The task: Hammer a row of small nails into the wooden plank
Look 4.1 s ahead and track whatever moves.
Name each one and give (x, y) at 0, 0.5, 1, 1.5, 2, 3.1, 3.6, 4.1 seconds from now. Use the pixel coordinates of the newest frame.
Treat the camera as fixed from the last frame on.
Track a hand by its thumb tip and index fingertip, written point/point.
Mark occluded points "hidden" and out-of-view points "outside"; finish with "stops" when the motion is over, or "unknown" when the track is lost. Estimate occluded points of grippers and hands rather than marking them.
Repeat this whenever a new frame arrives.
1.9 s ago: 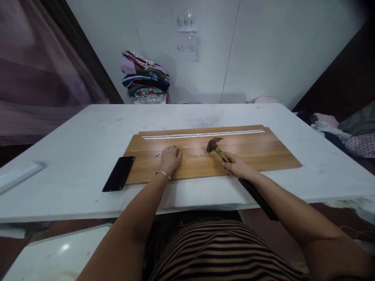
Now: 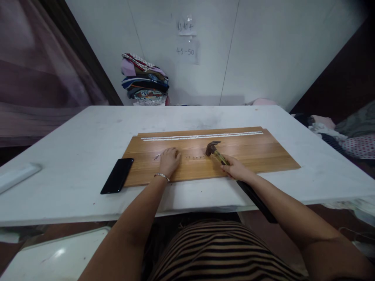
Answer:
claw hammer with yellow and black handle: (237, 178) (237, 178) (236, 178) (227, 178) (214, 180) (186, 184) stops
left hand: (179, 154)/(179, 155) (180, 154)/(179, 155) (198, 158)/(200, 160) (218, 155)/(220, 159) unknown
right hand: (222, 168)/(216, 159) (222, 168)/(216, 160) (220, 167)/(215, 154) (215, 163)/(214, 147) (229, 149)/(226, 142) (243, 147)/(240, 148) stops

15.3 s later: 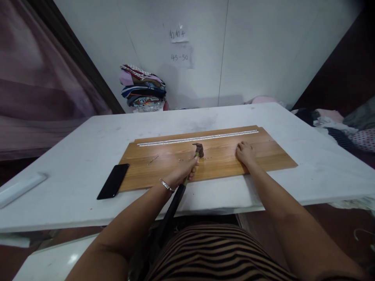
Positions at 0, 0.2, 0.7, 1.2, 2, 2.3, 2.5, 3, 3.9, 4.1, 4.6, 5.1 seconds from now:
claw hammer with yellow and black handle: (182, 187) (182, 188) (183, 185) (200, 172) (215, 164) (230, 164) (234, 166) (235, 176) (234, 183) (230, 178) (228, 177) (233, 178)
left hand: (199, 154)/(197, 165) (199, 155)/(197, 166) (198, 153)/(197, 164) (204, 142)/(206, 147) (213, 137)/(214, 140) (177, 153)/(178, 155) (157, 157)/(159, 157) unknown
right hand: (238, 147)/(236, 149) (238, 147)/(236, 148) (234, 149)/(236, 147) (206, 158)/(204, 153) (206, 148)/(206, 140) (216, 148)/(220, 146) (219, 151)/(222, 149) (220, 158)/(222, 158) (218, 163)/(220, 161) (216, 160)/(219, 158) (214, 159)/(218, 157) (219, 160)/(221, 157)

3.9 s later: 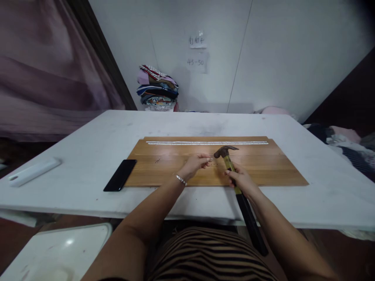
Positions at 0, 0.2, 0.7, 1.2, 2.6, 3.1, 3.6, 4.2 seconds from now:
claw hammer with yellow and black handle: (238, 194) (236, 188) (233, 187) (238, 189) (240, 195) stops
small metal nail: hidden (219, 166) hidden hidden (212, 163) stops
right hand: (225, 171)/(226, 169) (223, 168)/(226, 166) (220, 167)/(224, 165) (225, 168)/(228, 165) (225, 173)/(227, 171) (223, 175)/(221, 169) (222, 176)/(219, 167) (223, 176)/(219, 165)

